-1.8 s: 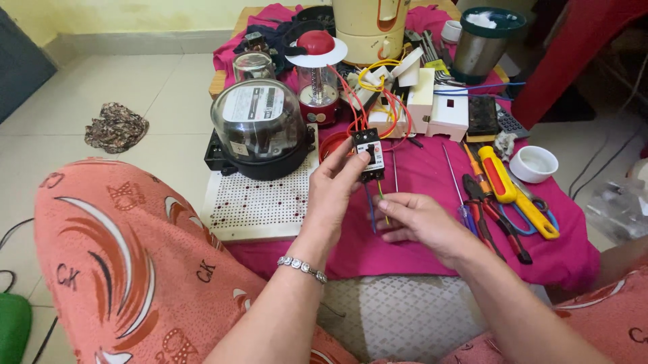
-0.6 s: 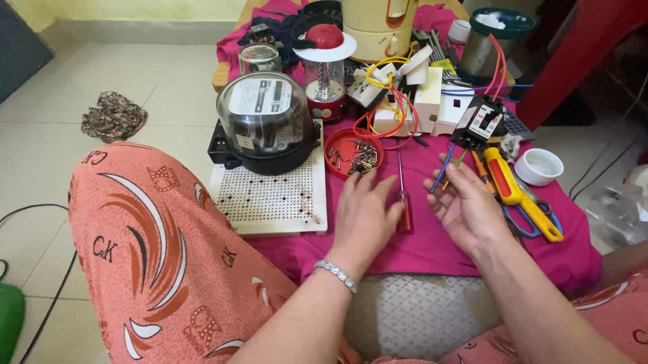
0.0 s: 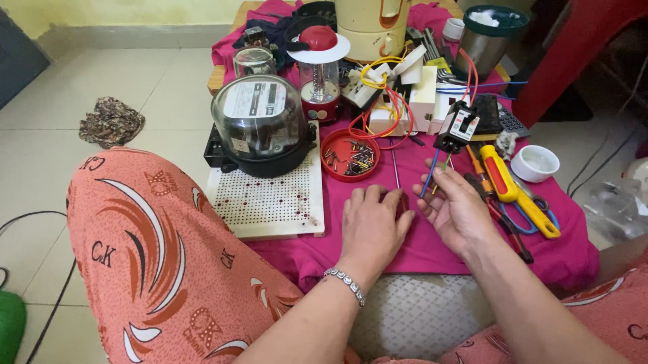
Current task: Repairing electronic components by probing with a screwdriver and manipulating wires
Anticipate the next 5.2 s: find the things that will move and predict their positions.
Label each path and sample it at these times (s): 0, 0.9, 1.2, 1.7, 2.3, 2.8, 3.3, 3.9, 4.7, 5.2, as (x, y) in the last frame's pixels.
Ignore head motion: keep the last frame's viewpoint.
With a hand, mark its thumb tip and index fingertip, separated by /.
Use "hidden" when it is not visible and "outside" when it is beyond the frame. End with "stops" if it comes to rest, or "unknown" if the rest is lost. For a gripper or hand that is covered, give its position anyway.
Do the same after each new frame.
black and white circuit breaker with wires: (459, 126) (464, 123) (469, 114) (452, 57) (446, 87) stops
red wire with white connector: (390, 123) (390, 123) (390, 123) (390, 123) (390, 123) (393, 128) (400, 144) (392, 143) (384, 155) (387, 151)
left hand: (410, 214)/(400, 194) (421, 210)/(411, 185) (420, 201)/(409, 181) (412, 181)/(398, 162) (401, 170)/(394, 162) (404, 172)/(399, 167) stops
right hand: (436, 168)/(430, 162) (444, 167)/(439, 160) (454, 150)/(446, 146) (455, 78)/(441, 80) (439, 91)/(449, 88) (406, 82)/(401, 114) (405, 107)/(407, 124) (418, 99)/(402, 105) (405, 121)/(410, 120) (402, 111)/(398, 116)

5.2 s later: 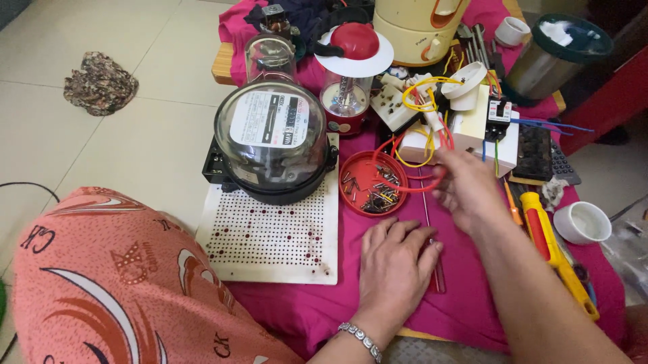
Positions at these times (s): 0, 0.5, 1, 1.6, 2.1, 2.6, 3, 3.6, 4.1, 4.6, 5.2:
red wire with white connector: (415, 189) (429, 195) (427, 217) (416, 178) (390, 246) (384, 258) (383, 250) (393, 259) (383, 249) (384, 251) (358, 262)
left hand: (438, 247)/(429, 232) (414, 217)/(405, 175) (445, 226)/(423, 222) (418, 205)/(418, 189) (373, 223)/(380, 219) (375, 253)/(374, 251) (364, 237)/(368, 232) (377, 248)/(389, 250) (364, 241)/(375, 240) (358, 234)/(372, 222) (444, 275)/(416, 223)
right hand: (444, 151)/(437, 154) (457, 145)/(447, 153) (453, 148)/(445, 156) (435, 203)/(417, 240) (456, 239)/(465, 238) (487, 222)/(490, 213) (481, 224)/(484, 213) (466, 226)/(467, 213) (464, 225)/(464, 212) (462, 226)/(464, 214) (444, 226)/(445, 217)

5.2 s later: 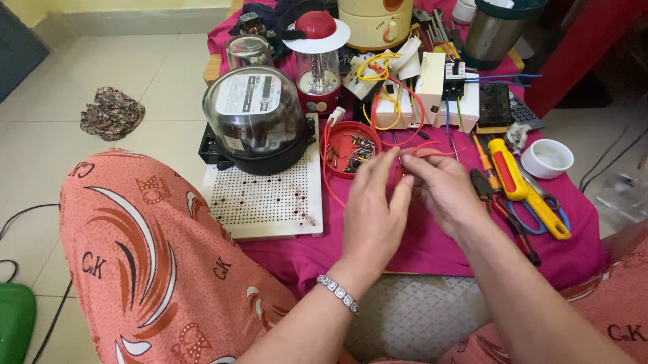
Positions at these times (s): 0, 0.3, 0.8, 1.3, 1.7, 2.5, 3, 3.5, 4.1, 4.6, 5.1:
red wire with white connector: (339, 201) (330, 203) (326, 197) (328, 200) (325, 195) (327, 194) (328, 195) (330, 194) (325, 190) (322, 195) (325, 199)
black rectangular socket plate: (494, 105) (494, 105) (494, 105) (494, 105) (494, 105) (494, 105) (494, 105) (494, 105) (495, 92) (491, 100) (501, 111)
yellowish switch plate: (492, 129) (492, 129) (492, 129) (492, 129) (492, 129) (492, 129) (492, 129) hidden hidden hidden (480, 115)
left hand: (401, 182)/(375, 149) (394, 183)/(396, 164) (374, 178)/(376, 161) (383, 179)/(385, 161) (371, 176)/(372, 161) (376, 179)/(378, 164) (378, 180)/(380, 166) (384, 180)/(383, 166) (381, 164)/(379, 156) (378, 169)/(376, 162) (382, 175)/(379, 167)
right hand: (405, 157)/(407, 152) (402, 154)/(404, 158) (427, 140)/(407, 146) (438, 144)/(433, 155) (417, 146)/(416, 153) (429, 146)/(433, 132) (429, 154)/(429, 145) (442, 146)/(454, 133) (469, 115)/(511, 90) (480, 121)/(508, 113) (494, 130)/(517, 122)

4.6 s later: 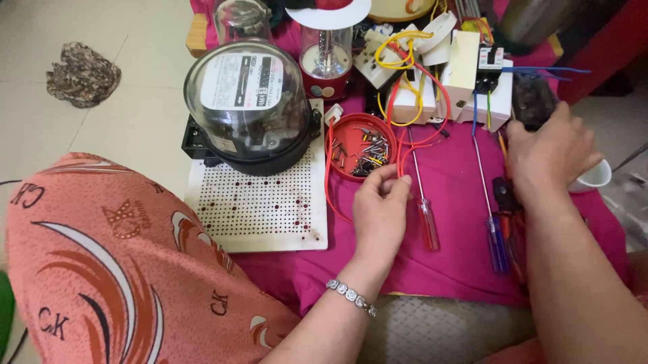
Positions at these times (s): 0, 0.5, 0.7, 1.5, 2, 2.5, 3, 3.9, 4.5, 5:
red wire with white connector: (340, 215) (344, 221) (345, 223) (351, 233) (410, 254) stops
black rectangular socket plate: (534, 100) (556, 120) (518, 165) (464, 195) (412, 198) (386, 193) (383, 176) (373, 162) (384, 159) (385, 158)
yellowish switch plate: hidden (523, 119) (480, 157) (470, 175) (469, 189) stops
red-handled screwdriver: (422, 198) (422, 198) (422, 198) (422, 198) (422, 198) (432, 202) (484, 213) (456, 230) (452, 232) (453, 235)
left hand: (403, 182)/(400, 171) (408, 190)/(404, 177) (400, 184)/(399, 173) (399, 176)/(392, 162) (394, 175)/(383, 165) (386, 178)/(364, 160) (385, 180)/(358, 154) (367, 174)/(351, 153) (375, 180)/(359, 145) (371, 180)/(360, 150)
right hand: (519, 124)/(553, 117) (543, 142)/(570, 133) (506, 190)/(540, 163) (438, 219)/(472, 171) (405, 238)/(427, 178) (435, 240)/(439, 208) (497, 229)/(488, 222) (479, 257)/(459, 230) (475, 257)/(454, 233) (476, 256)/(450, 235)

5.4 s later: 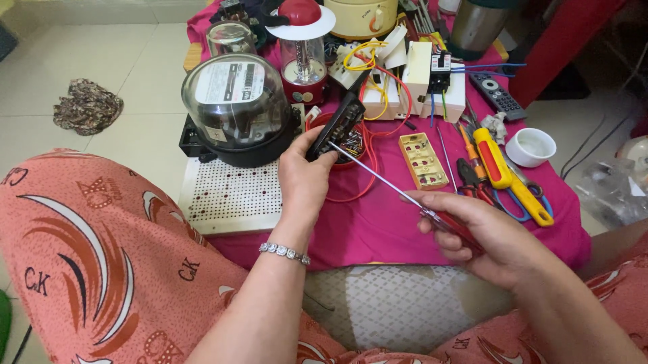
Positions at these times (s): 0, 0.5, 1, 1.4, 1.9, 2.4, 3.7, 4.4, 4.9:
black rectangular socket plate: (338, 126) (335, 130) (341, 134) (347, 136) (355, 140) (357, 141) (374, 150) (356, 159) (373, 183)
red-handled screwdriver: (413, 201) (412, 199) (406, 200) (404, 203) (403, 202) (405, 201) (432, 204) (450, 187) (441, 204)
left hand: (332, 157)/(326, 131) (331, 159)/(326, 132) (340, 160)/(334, 131) (344, 163)/(340, 133) (351, 168)/(347, 138) (354, 169)/(351, 139) (368, 178)/(366, 147) (363, 170)/(354, 157) (387, 195)/(375, 182)
right hand: (434, 198)/(419, 208) (417, 219)/(409, 199) (413, 211)/(407, 209) (412, 213)/(405, 209) (415, 205)/(402, 207) (411, 208)/(406, 204) (438, 211)/(428, 194) (451, 199)/(451, 193) (430, 213)/(432, 209)

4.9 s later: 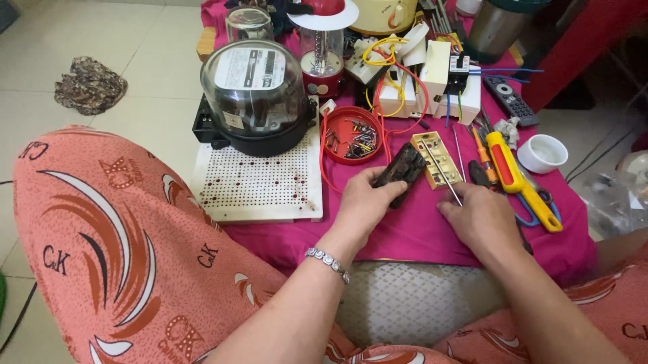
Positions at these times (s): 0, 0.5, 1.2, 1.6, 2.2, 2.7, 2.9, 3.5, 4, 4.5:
black rectangular socket plate: (400, 174) (409, 166) (420, 167) stops
red-handled screwdriver: (458, 200) (447, 187) (445, 181) (420, 185) (417, 185) (418, 189) (418, 191) (415, 191) (417, 201) (417, 195)
left hand: (405, 188)/(391, 175) (398, 181)/(387, 162) (411, 171)/(407, 171) (352, 126)/(355, 130) (361, 130)/(363, 135) (366, 138)/(365, 144) (366, 138)/(365, 144) (366, 139)/(365, 146) (362, 137)/(362, 144) (359, 135)/(360, 142)
right hand: (445, 209)/(446, 205) (428, 192)/(425, 183) (428, 185)/(426, 177) (423, 196)/(414, 183) (422, 198)/(410, 186) (422, 203)/(414, 189) (418, 202)/(416, 190) (419, 198)/(417, 198) (418, 213)/(409, 197) (419, 205)/(410, 192)

